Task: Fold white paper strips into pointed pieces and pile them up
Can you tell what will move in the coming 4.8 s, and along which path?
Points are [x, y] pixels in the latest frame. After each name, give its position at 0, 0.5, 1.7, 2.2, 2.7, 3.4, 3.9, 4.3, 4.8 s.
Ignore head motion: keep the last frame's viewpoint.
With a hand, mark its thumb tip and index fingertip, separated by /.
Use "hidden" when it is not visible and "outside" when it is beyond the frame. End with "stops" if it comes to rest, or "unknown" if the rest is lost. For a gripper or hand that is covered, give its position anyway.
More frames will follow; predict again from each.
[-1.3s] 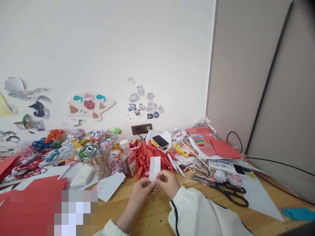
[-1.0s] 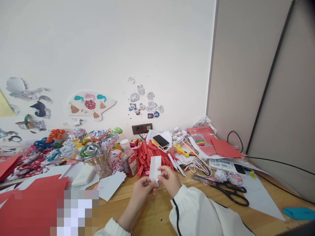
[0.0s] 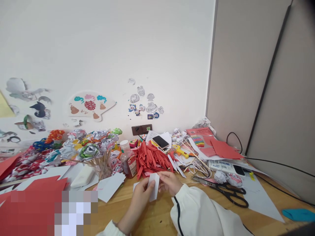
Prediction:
white paper strip: [154, 186] [154, 186] [154, 191] [153, 195] [153, 198] [154, 200] [154, 199] [153, 199] [157, 199]
right hand: [160, 174]/[154, 176] [158, 177]/[156, 180] [157, 179]/[157, 182] [157, 181]/[156, 185] [157, 184]/[157, 188] [157, 186]/[155, 188] [157, 185]/[152, 186] [156, 185]/[153, 185] [157, 186]/[156, 188]

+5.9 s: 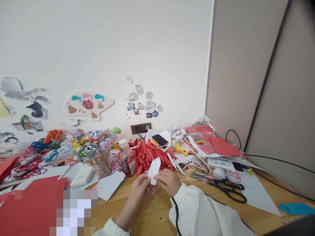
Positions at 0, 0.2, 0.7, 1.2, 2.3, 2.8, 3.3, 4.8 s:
white paper strip: [154, 170] [153, 170] [154, 169] [155, 168] [156, 175] [155, 178] [155, 180] [158, 185]
left hand: [153, 177]/[151, 181] [154, 177]/[151, 183] [155, 178]/[153, 183] [157, 179]/[153, 184] [149, 175]/[150, 171] [150, 174]/[150, 178] [152, 176]/[152, 182] [155, 184]/[152, 190]
right hand: [157, 180]/[153, 180] [156, 183]/[153, 182] [157, 177]/[157, 179] [159, 176]/[158, 172] [163, 171]/[161, 169] [163, 172]/[160, 172] [160, 178]/[159, 178] [162, 177]/[162, 179]

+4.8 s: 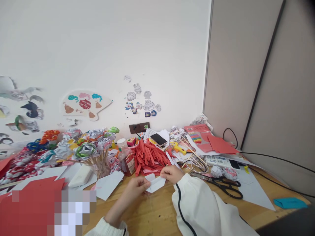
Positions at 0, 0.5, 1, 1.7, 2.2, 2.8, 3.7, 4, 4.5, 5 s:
white paper strip: [156, 184] [155, 189] [154, 176] [154, 176] [154, 178] [153, 180] [155, 184] [155, 182] [153, 178] [154, 179]
left hand: [153, 183]/[150, 189] [156, 184]/[153, 189] [149, 175]/[147, 173] [149, 176]/[149, 173] [150, 175]/[149, 179] [154, 180]/[152, 180] [154, 180]/[155, 182] [152, 179]/[152, 181] [148, 176]/[147, 177] [153, 180]/[153, 178]
right hand: [161, 176]/[160, 178] [156, 178]/[154, 176] [157, 179]/[157, 178] [160, 173]/[158, 170] [160, 172]/[158, 174] [156, 179]/[155, 179] [155, 184]/[155, 183] [158, 181]/[158, 180] [163, 171]/[161, 172] [157, 178]/[156, 177]

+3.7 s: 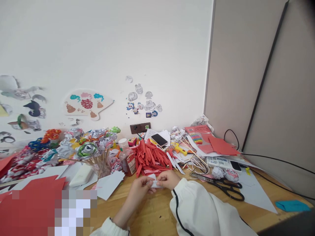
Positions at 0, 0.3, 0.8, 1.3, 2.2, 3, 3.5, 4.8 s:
white paper strip: [156, 184] [156, 182] [154, 178] [155, 179] [155, 181] [155, 180] [153, 176] [167, 170]
left hand: [155, 181]/[155, 182] [153, 179]/[153, 181] [149, 176]/[148, 177] [154, 180]/[153, 178] [155, 182]/[155, 175] [155, 182]/[152, 186] [148, 174]/[147, 168] [145, 179]/[146, 183]
right hand: [156, 185]/[156, 183] [159, 181]/[158, 181] [163, 171]/[162, 172] [158, 179]/[156, 177] [156, 184]/[154, 180] [161, 179]/[162, 182] [161, 176]/[163, 182] [167, 168]/[168, 172]

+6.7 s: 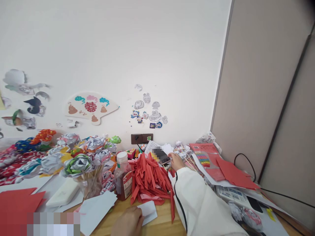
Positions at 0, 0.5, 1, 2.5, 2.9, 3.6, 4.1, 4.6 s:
white paper strip: [147, 209] [146, 209] hidden [152, 221] [153, 218] [153, 219] [154, 216] [154, 215]
right hand: [173, 160]/[169, 156] [171, 162]/[166, 157] [177, 154]/[173, 146] [160, 208]/[160, 202] [160, 205]/[160, 204] [160, 203]/[161, 204] [156, 216]/[158, 206] [156, 213]/[159, 203]

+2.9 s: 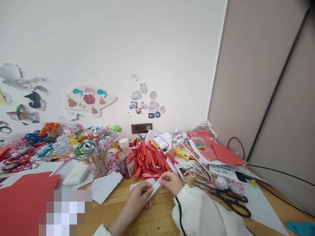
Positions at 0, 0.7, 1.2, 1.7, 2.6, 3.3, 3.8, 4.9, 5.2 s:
white paper strip: [153, 190] [153, 191] [154, 188] [154, 188] [156, 184] [152, 198] [151, 196] stops
left hand: [156, 188]/[154, 193] [155, 188]/[155, 197] [155, 186]/[155, 196] [157, 193]/[154, 196] [158, 192]/[154, 197] [155, 187]/[160, 197] [159, 190]/[158, 192] [155, 185]/[151, 189] [156, 187]/[153, 192]
right hand: [159, 181]/[159, 180] [159, 179]/[160, 180] [155, 188]/[157, 182] [156, 186]/[158, 179] [166, 171]/[166, 171] [158, 182]/[159, 188] [159, 180]/[155, 185] [160, 178]/[155, 184] [156, 185]/[155, 187]

